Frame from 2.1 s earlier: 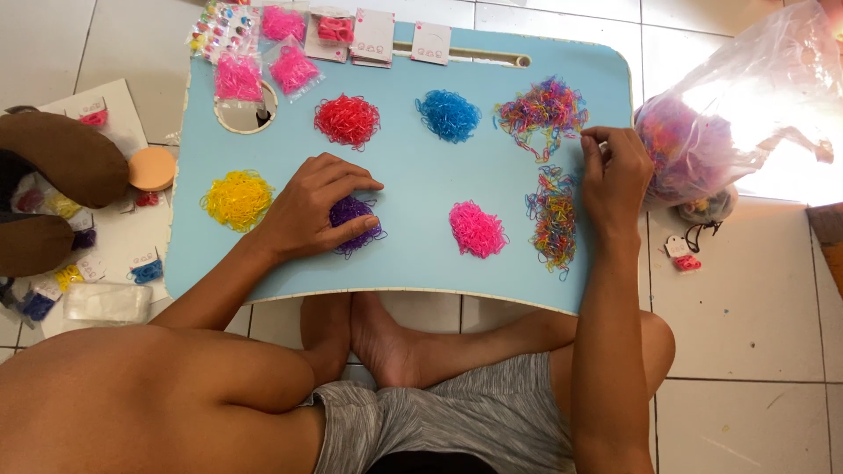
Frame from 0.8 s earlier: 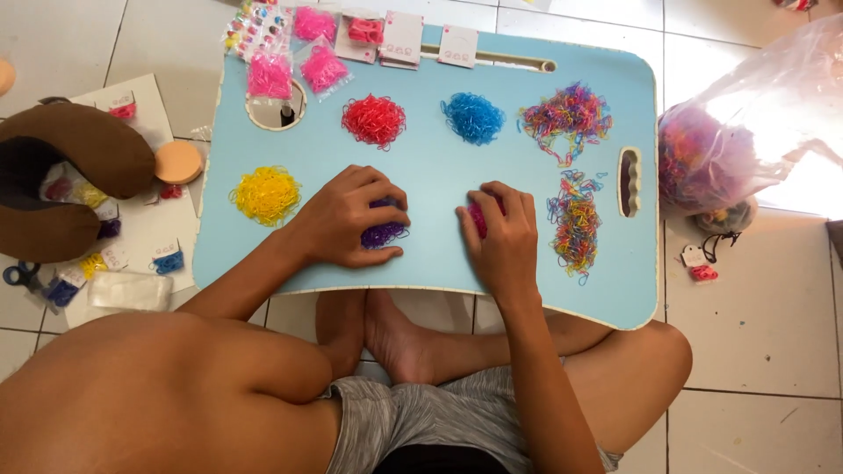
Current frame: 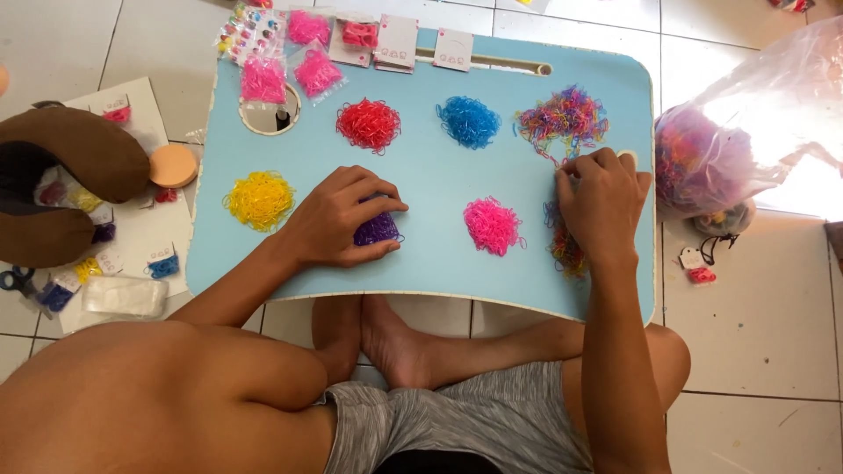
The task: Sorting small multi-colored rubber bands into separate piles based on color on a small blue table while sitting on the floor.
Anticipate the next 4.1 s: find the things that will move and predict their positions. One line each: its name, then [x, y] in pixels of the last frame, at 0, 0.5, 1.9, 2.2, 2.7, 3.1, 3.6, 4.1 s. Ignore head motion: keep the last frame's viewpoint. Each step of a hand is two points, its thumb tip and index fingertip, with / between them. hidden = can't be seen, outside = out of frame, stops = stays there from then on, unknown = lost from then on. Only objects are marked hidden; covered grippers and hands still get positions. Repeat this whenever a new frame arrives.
purple rubber band: [558, 167] [491, 177] hidden hidden hidden hidden hidden hidden
yellow rubber band: hidden hidden hidden hidden [569, 167] [478, 202] [424, 220] [311, 168]
left hand: [401, 244]/[401, 209] [392, 220]/[397, 186] [401, 248]/[400, 233] [398, 247]/[397, 232] [400, 246]/[403, 217] [418, 221]/[424, 196] [417, 222]/[418, 222] [302, 170]/[298, 167]
right hand: [564, 172]/[567, 174] [499, 176]/[496, 178] [582, 183]/[582, 176] [563, 175]/[564, 171] [577, 170]/[574, 171] [484, 199]/[483, 199] [434, 218]/[434, 207] [419, 241]/[419, 234]

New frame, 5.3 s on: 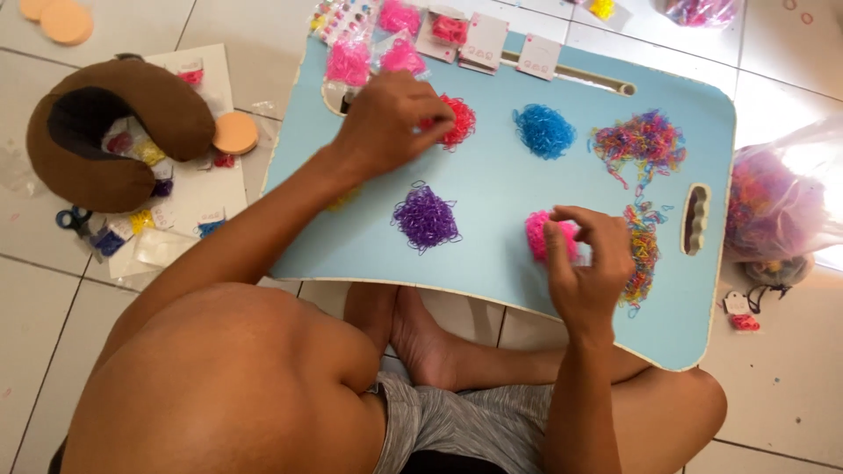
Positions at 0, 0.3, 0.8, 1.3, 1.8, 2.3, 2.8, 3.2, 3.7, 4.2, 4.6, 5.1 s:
blue rubber band: hidden hidden hidden hidden [609, 206] [604, 222] [581, 203] [535, 133] hidden hidden hidden hidden
left hand: [446, 119]/[443, 122] [442, 109]/[445, 99] [485, 185]/[494, 151] [451, 189]/[459, 163] [520, 231]/[523, 190] [580, 227]/[595, 205] [577, 198]/[575, 200] [529, 132]/[532, 125] [517, 291]/[576, 274] [510, 292]/[552, 270] [495, 285]/[545, 263] [490, 285]/[495, 248]
right hand: [549, 222]/[558, 211] [632, 232]/[645, 227] [645, 230]/[642, 229] [603, 217]/[604, 219] [618, 201]/[613, 205] [603, 222]/[613, 217] [591, 230]/[607, 228] [608, 236]/[615, 230] [635, 228]/[630, 222] [645, 197]/[639, 187] [656, 178]/[656, 169] [647, 161]/[655, 154]

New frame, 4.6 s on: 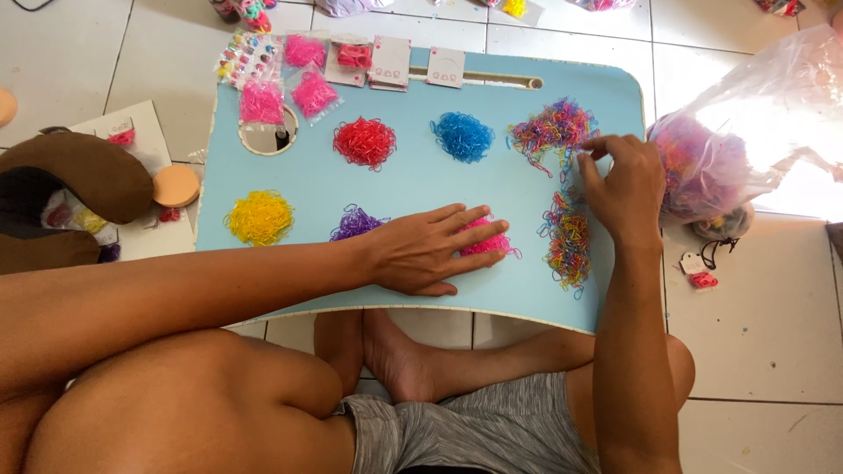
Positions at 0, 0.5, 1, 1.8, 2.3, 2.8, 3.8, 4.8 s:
pink rubber band: hidden hidden hidden [534, 150] [499, 198] hidden hidden hidden
left hand: [455, 285]/[499, 255] [451, 286]/[451, 248] [450, 287]/[450, 244] [449, 286]/[450, 244] [442, 278]/[450, 242] [421, 258]/[436, 232] [398, 229]/[406, 173] [400, 270]/[419, 218]
right hand: [590, 155]/[588, 147] [581, 140]/[587, 132] [546, 142]/[557, 142] [545, 150]/[546, 150] [505, 196]/[506, 193] [448, 237]/[477, 191] [453, 233]/[475, 197] [457, 229]/[461, 215]

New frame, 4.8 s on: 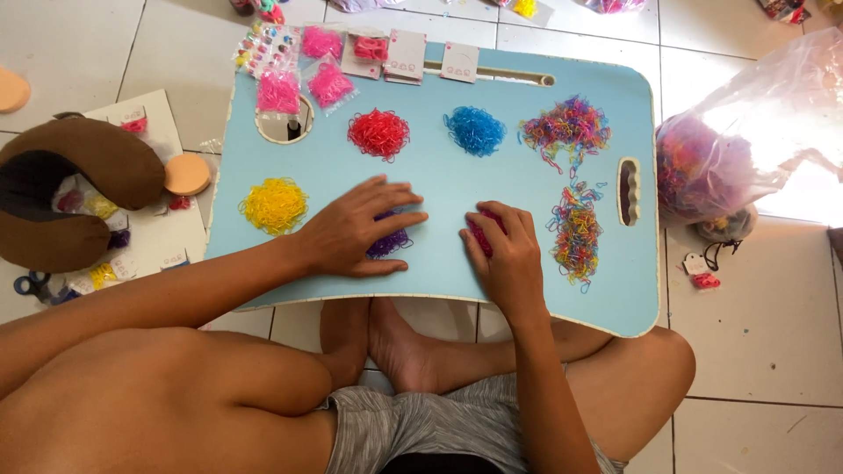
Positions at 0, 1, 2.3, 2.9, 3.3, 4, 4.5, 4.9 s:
purple rubber band: hidden hidden [560, 156] [394, 213] hidden hidden hidden hidden
left hand: [405, 268]/[425, 216] [403, 256]/[414, 229] [396, 257]/[413, 183] [397, 266]/[400, 166] [395, 270]/[410, 199] [402, 265]/[418, 209] stops
right hand: [463, 228]/[469, 215] [593, 151]/[592, 143] [564, 152]/[564, 157] [396, 214]/[398, 216] [420, 208]/[413, 209] [587, 196]/[589, 191] [579, 191]/[573, 186] [578, 189]/[577, 187]

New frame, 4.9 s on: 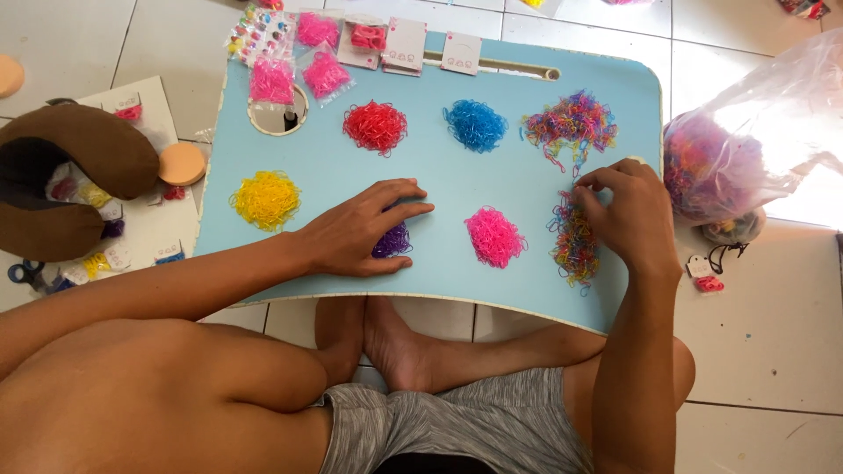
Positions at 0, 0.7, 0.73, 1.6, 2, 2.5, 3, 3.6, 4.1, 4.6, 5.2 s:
yellow rubber band: hidden hidden hidden [548, 176] [554, 175] [490, 202] [414, 229] [304, 176] [307, 179] hidden hidden
left hand: [406, 260]/[426, 208] [411, 267]/[431, 206] [411, 267]/[432, 205] [410, 265]/[433, 202] [410, 265]/[431, 203] [435, 222]/[438, 193] [410, 232]/[396, 233] [292, 180]/[298, 175] [293, 181]/[298, 176] [319, 235]/[318, 194] [314, 216]/[307, 191]
right hand: [585, 189]/[583, 187] [587, 188]/[587, 186] [588, 188]/[586, 185] [573, 189]/[575, 179] [562, 177]/[560, 176] [495, 203]/[491, 203] [414, 231]/[418, 235] [482, 224]/[485, 222] [522, 225]/[525, 224] [598, 219]/[604, 221] [567, 186]/[564, 178]

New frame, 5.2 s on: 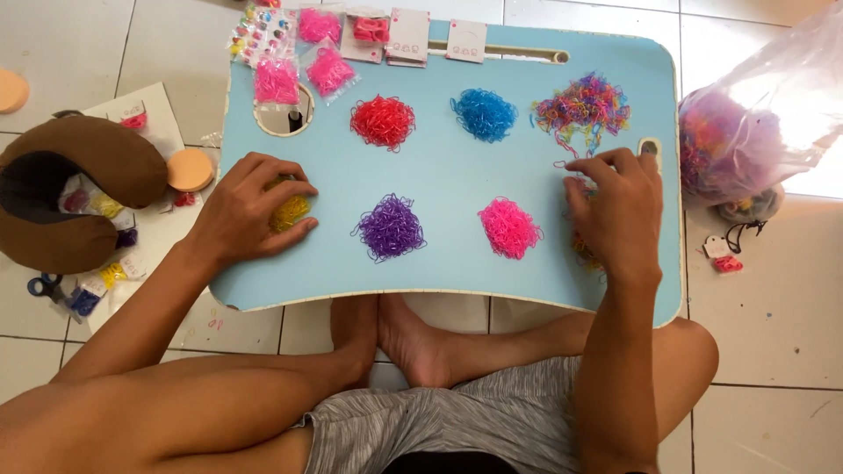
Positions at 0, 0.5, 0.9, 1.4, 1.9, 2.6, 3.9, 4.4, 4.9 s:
red rubber band: [560, 163] [512, 173] [471, 214] [388, 105] hidden hidden hidden hidden hidden
blue rubber band: hidden hidden hidden hidden hidden [553, 212] [466, 92] hidden hidden
left hand: [314, 218]/[306, 193] [391, 189]/[392, 162] [465, 219]/[465, 218] [382, 102]/[382, 103] [416, 151]/[409, 102] [398, 129]/[401, 113] [462, 86]/[463, 86] [491, 220]/[509, 175] [470, 281]/[517, 202]
right hand: [571, 176]/[568, 169] [524, 171]/[517, 171] [472, 212]/[485, 204] [511, 221]/[524, 208] [583, 211]/[595, 202] [559, 219]/[559, 206] [569, 207]/[574, 198] [603, 215]/[605, 205] [623, 175]/[619, 154]

